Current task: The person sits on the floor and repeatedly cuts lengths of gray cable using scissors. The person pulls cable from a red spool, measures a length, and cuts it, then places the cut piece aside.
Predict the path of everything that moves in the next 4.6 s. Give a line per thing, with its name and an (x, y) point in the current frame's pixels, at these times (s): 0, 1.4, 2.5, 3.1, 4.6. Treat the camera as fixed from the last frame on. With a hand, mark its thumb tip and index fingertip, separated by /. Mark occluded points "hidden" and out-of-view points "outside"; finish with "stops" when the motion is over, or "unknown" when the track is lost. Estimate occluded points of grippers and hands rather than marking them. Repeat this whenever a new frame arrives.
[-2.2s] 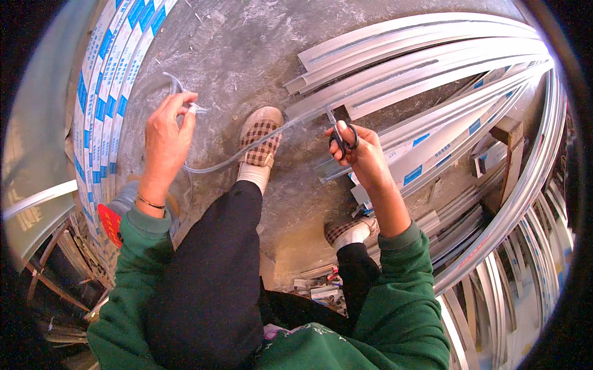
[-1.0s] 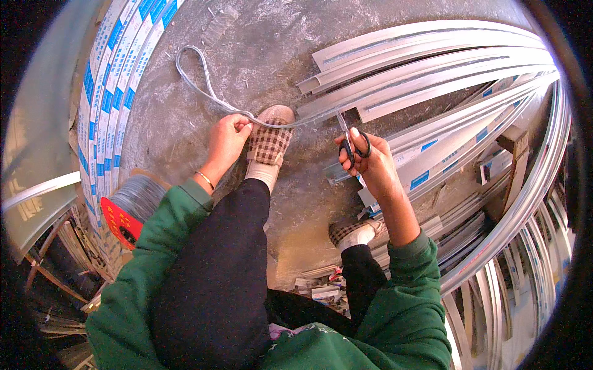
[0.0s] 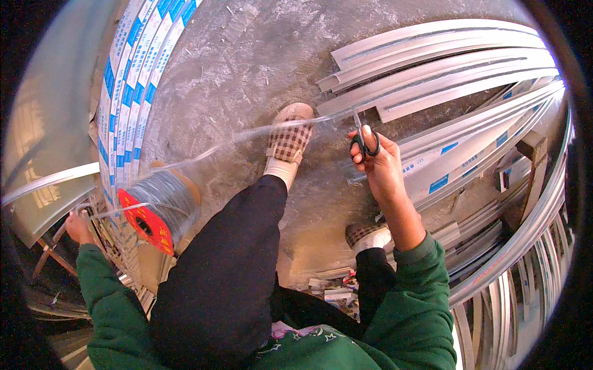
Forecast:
black-handled scissors: (363, 137) (477, 74) (392, 124) (423, 101) (415, 107)
gray cable: (199, 155) (281, 142) (281, 142) hidden hidden
left hand: (71, 208)/(74, 214) (354, 212)/(379, 198) (399, 278)/(401, 262) (364, 103)/(372, 81) (366, 98)/(369, 82)
right hand: (366, 127)/(352, 137) (487, 68)/(476, 66) (398, 112)/(381, 121) (429, 89)/(414, 95) (425, 98)/(406, 101)

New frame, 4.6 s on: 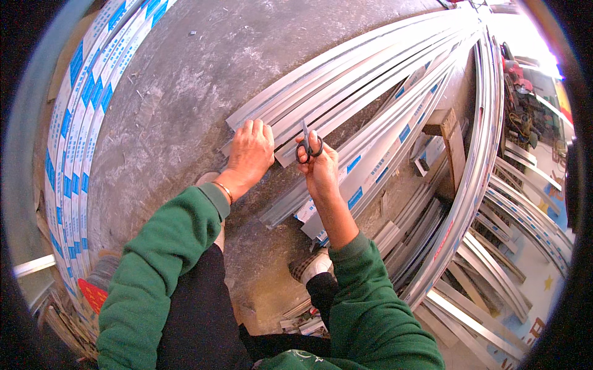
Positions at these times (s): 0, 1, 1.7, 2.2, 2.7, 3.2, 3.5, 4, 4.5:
black-handled scissors: (308, 144) (323, 135) (317, 129) (363, 91) (378, 80) (340, 100) (271, 196) (255, 194) (254, 187)
left hand: (266, 150)/(265, 136) (268, 150)/(265, 136) (268, 152)/(265, 135) (266, 154)/(262, 138) (267, 153)/(263, 137) (235, 147)/(229, 137) (221, 183)/(225, 186) (228, 181)/(230, 189) (228, 182)/(229, 190)
right hand: (314, 133)/(299, 141) (335, 124)/(315, 129) (327, 119)/(313, 124) (372, 78)/(360, 86) (385, 68)/(374, 75) (347, 90)/(331, 97) (261, 199)/(267, 204) (245, 191)/(259, 204) (246, 183)/(247, 195)

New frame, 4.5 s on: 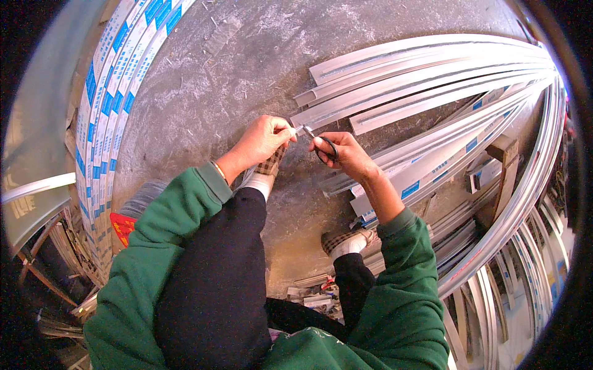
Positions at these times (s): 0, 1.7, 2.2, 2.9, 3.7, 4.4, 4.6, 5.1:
black-handled scissors: (321, 145) (123, 310) (164, 350) hidden hidden hidden hidden outside
red cable spool: (132, 215) (130, 299) (149, 237) (140, 205) (146, 199) (143, 192) (130, 236) (122, 254)
gray cable: (296, 130) (136, 318) (151, 329) (276, 293) (318, 275) (314, 333) outside outside
left hand: (293, 132)/(290, 141) (100, 278)/(112, 266) (144, 225)/(152, 230) (143, 199)/(143, 201) (147, 189)/(149, 197) (114, 178)/(126, 172) (103, 206)/(115, 192) outside/(195, 363)
right hand: (314, 139)/(310, 152) (124, 315)/(119, 302) (156, 348)/(153, 336) unknown

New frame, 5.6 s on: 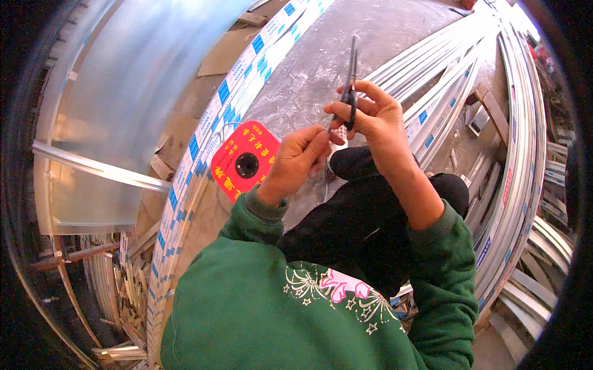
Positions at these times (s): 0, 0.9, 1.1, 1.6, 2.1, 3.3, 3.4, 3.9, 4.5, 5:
black-handled scissors: (350, 92) (393, 96) (392, 94) (393, 98) (393, 92) (392, 93) (391, 92) (391, 93) (388, 96) (385, 96)
gray cable: (330, 134) (342, 152) (341, 150) (337, 163) (325, 159) (333, 157) (309, 150) (333, 157) (332, 159) (316, 155)
left hand: (324, 132)/(341, 143) (255, 113)/(251, 112) (282, 148)/(277, 147) (230, 297)/(227, 292) (225, 198)/(214, 187) (247, 241)/(238, 233) (249, 222)/(238, 215) (235, 188)/(224, 186) (214, 174)/(212, 177) (258, 190)/(262, 188)
right hand: (337, 105)/(338, 93) (377, 105)/(378, 92) (376, 100)/(377, 87) (373, 103)/(373, 87) (380, 100)/(382, 89) (377, 102)/(376, 90) (376, 102)/(376, 90) (379, 101)/(379, 92) (374, 105)/(375, 96) (372, 104)/(372, 93)

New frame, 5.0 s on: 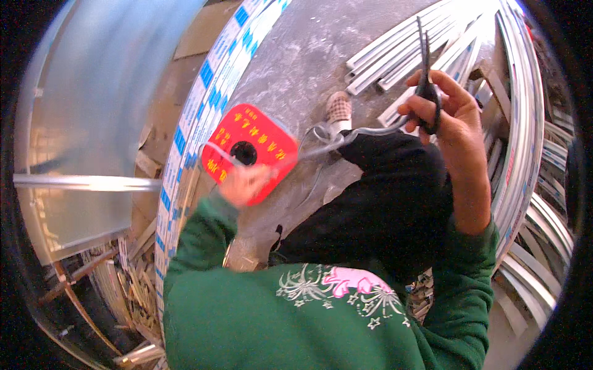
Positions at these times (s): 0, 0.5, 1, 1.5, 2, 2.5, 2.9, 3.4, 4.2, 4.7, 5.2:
black-handled scissors: (426, 89) (362, 114) (500, 84) (467, 114) (442, 120) (442, 125) (439, 126) (439, 126) (437, 125) (433, 126) (437, 121)
gray cable: (329, 146) (330, 153) (338, 77) (346, 70) (385, 55) (382, 47) (396, 60) (368, 67) (356, 88) (360, 102) (365, 106)
long aluminum profile: hidden hidden hidden (419, 45) (427, 40) (423, 43) (426, 43) (433, 47) (421, 42) (435, 36) (401, 43)
left hand: (259, 183)/(263, 180) (250, 201)/(249, 184) (356, 10)/(358, 24) (379, 44)/(372, 39) (380, 64)/(373, 52) (377, 57)/(369, 48) (390, 66)/(386, 61) (395, 59)/(388, 55) (381, 65)/(371, 66) (386, 78)/(373, 73) (379, 63)/(367, 66)
right hand: (412, 99)/(408, 82) (356, 134)/(352, 113) (498, 82)/(492, 64) (465, 106)/(463, 107) (440, 115)/(439, 115) (440, 119)/(438, 120) (438, 120)/(436, 120) (437, 120)/(435, 121) (434, 119)/(433, 120) (430, 121)/(428, 122) (435, 115)/(432, 116)

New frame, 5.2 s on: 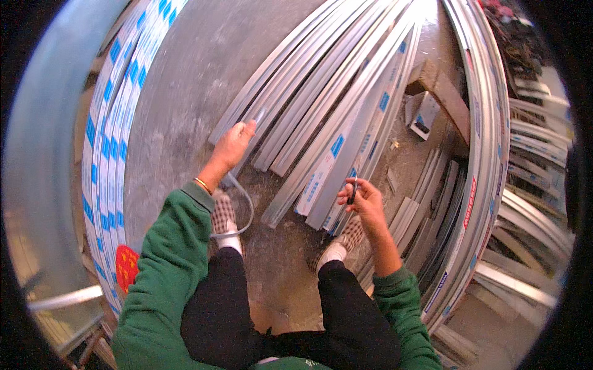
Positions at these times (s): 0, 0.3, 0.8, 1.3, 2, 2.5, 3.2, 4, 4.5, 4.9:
black-handled scissors: (353, 190) (335, 168) (307, 160) (302, 170) (302, 173) (301, 176) (300, 175) (297, 176) (300, 180) (313, 187)
gray cable: (247, 199) (255, 217) (255, 225) (263, 216) stops
long aluminum profile: (338, 116) (338, 116) (338, 116) (338, 116) (338, 116) (338, 116) (338, 116) (338, 116) (333, 131) (344, 139)
left hand: (255, 130)/(245, 135) (253, 175)/(259, 181) (272, 191)/(279, 192) (263, 179)/(259, 177) (263, 176)/(263, 179) stops
right hand: (347, 186)/(346, 181) (327, 174)/(328, 164) (297, 165)/(300, 154) (298, 173)/(296, 165) (298, 175)/(294, 166) (296, 175)/(299, 170) (294, 174)/(296, 171) (291, 173)/(291, 178) (294, 171)/(294, 181) (306, 176)/(306, 189)

